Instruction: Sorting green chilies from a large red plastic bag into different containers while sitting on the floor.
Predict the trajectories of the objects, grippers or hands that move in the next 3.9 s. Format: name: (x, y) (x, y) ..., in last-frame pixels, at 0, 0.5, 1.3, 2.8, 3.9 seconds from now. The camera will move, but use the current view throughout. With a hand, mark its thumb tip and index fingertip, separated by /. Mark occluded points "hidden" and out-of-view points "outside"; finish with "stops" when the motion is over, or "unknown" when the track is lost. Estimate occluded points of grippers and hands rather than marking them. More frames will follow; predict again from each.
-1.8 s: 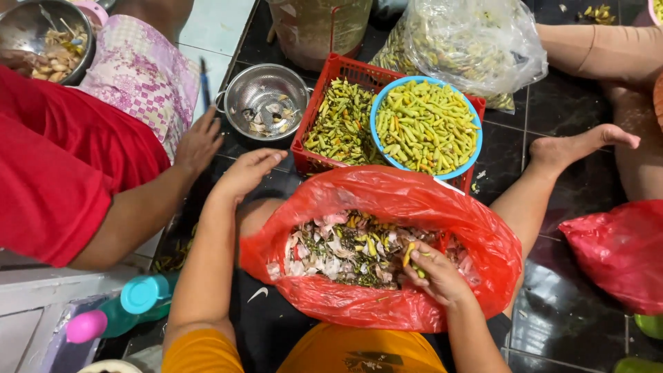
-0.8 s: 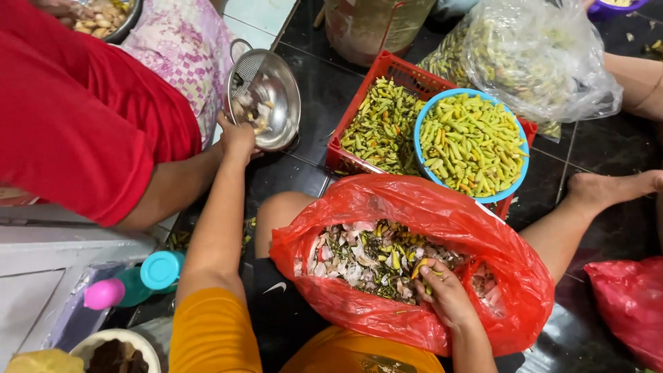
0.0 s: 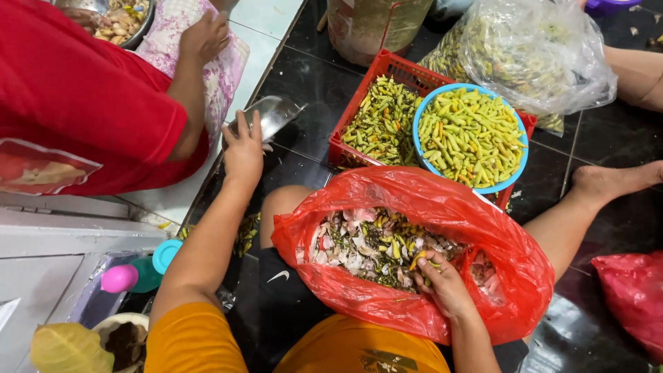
steel mesh colander: (267, 118) (259, 111) (297, 98) (333, 134) (336, 147)
handful of green chilies: (423, 262) (424, 262) (424, 270) (490, 145) hidden
left hand: (248, 146)/(254, 112) (235, 144)/(238, 107) (264, 134)/(262, 94) (309, 178)/(295, 158) (314, 191)/(296, 164)
right hand: (421, 261)/(418, 261) (422, 261)/(418, 262) (425, 253)/(411, 252) (498, 128)/(497, 125) (503, 189)/(496, 178)

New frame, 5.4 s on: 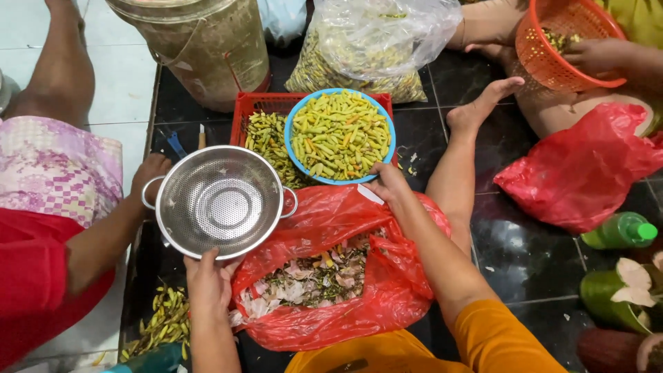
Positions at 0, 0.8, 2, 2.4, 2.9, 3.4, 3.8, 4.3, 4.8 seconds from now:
steel mesh colander: (220, 202) (284, 125) (207, 183) (254, 126) (343, 142) (332, 152) stops
blue bowl of green chilies: (340, 136) (335, 133) (460, 147) (522, 221) (531, 264) (518, 271) stops
left hand: (215, 252)/(195, 234) (261, 197)/(238, 172) (196, 251)/(169, 223) (237, 172)/(213, 156) (321, 157)/(320, 154) (319, 182)/(311, 162) (290, 230)/(282, 212) (324, 277)/(324, 272) (325, 290)/(324, 284)
right hand: (373, 173)/(370, 162) (405, 151)/(402, 145) (491, 215)/(481, 188) (522, 270)/(526, 253) (522, 313)/(524, 296) (544, 293)/(543, 315) (324, 279)/(334, 269) (328, 284)/(335, 276) (332, 286)/(329, 277)

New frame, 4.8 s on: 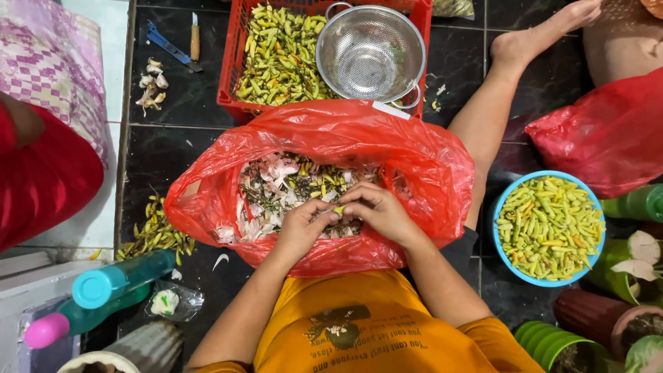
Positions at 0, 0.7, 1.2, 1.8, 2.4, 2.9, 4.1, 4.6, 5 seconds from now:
handful of green chilies: (340, 209) (345, 186) hidden hidden hidden (325, 191) (327, 199) (362, 186) (341, 189)
left hand: (335, 216)/(335, 210) (335, 222)/(339, 221) (316, 206)/(317, 204) (315, 191)/(310, 184) (299, 191)/(297, 186) (303, 189)/(306, 192) (318, 206)/(320, 210) (325, 198)/(319, 191) (317, 202)/(317, 193)
right hand: (343, 213)/(341, 203) (351, 177)/(345, 170) (334, 180)/(338, 180) (327, 179)/(330, 180) (321, 190)/(328, 181) (318, 196)/(314, 186) (328, 193)/(325, 190) (356, 169)/(351, 165) (332, 190)/(330, 180)

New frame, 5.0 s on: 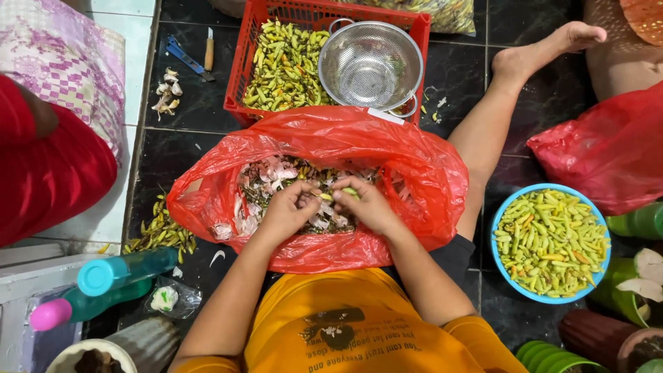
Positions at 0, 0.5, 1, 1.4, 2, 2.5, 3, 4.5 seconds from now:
handful of green chilies: (342, 194) (337, 200) (360, 166) (361, 170) (343, 186) (342, 184) (351, 188) (359, 181)
left hand: (319, 206)/(319, 197) (317, 199)/(317, 203) (318, 174)/(313, 168) (325, 184)/(316, 170) (327, 200)/(327, 193) (325, 193)/(326, 194) (329, 200)/(331, 199) (304, 180)/(301, 178)
right hand: (333, 195)/(332, 185) (329, 205)/(326, 198) (356, 156)/(359, 159) (352, 162)/(351, 161) (333, 194)/(335, 178) (335, 187)/(335, 170) (350, 180)/(344, 169) (354, 165)/(350, 169)

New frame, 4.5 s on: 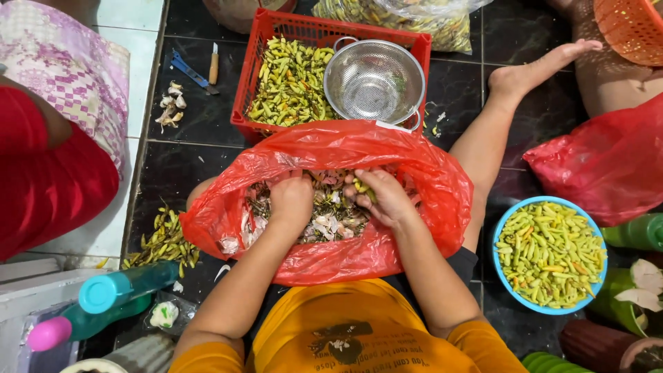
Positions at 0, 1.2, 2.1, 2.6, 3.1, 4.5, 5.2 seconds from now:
handful of green chilies: (365, 190) (343, 213) (347, 207) (368, 191) (350, 194) (347, 209) (362, 207)
left hand: (307, 188)/(305, 187) (326, 210)/(328, 211) (312, 198)/(320, 195) (314, 180)/(314, 180) (331, 202)/(333, 189) (334, 221)/(336, 220) (318, 189)/(313, 179)
right hand: (360, 173)/(355, 178) (336, 216)/(334, 206) (337, 208)/(331, 202) (363, 173)/(356, 174) (340, 194)/(342, 187) (339, 201)/(339, 201) (351, 189)/(349, 183)

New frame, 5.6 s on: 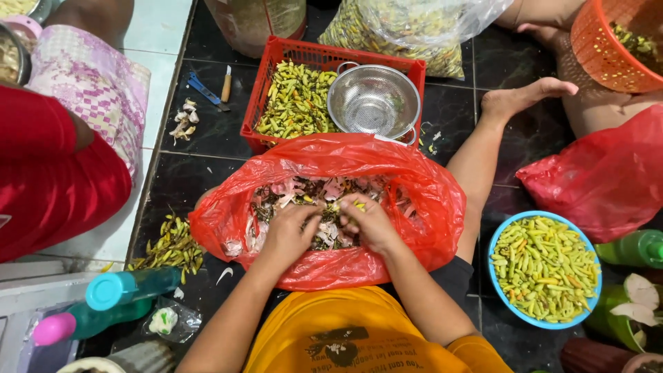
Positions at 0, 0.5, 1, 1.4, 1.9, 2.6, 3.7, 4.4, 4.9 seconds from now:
handful of green chilies: (358, 208) (358, 215) (347, 212) (355, 222) (394, 211) (385, 204) (372, 209) (570, 248) hidden
left hand: (318, 219)/(319, 211) (309, 193)/(309, 191) (322, 214)/(320, 203) (340, 227)/(341, 230) (344, 211)/(340, 210) (348, 196)/(341, 191) (349, 212)/(344, 205) (343, 199)/(335, 191) (345, 206)/(339, 200)
right hand: (342, 203)/(342, 200) (359, 189)/(350, 198) (331, 214)/(330, 206) (349, 215)/(346, 213) (379, 201)/(377, 201) (370, 205)/(371, 199) (356, 209)/(356, 198) (565, 243)/(572, 244) (556, 246)/(565, 244)

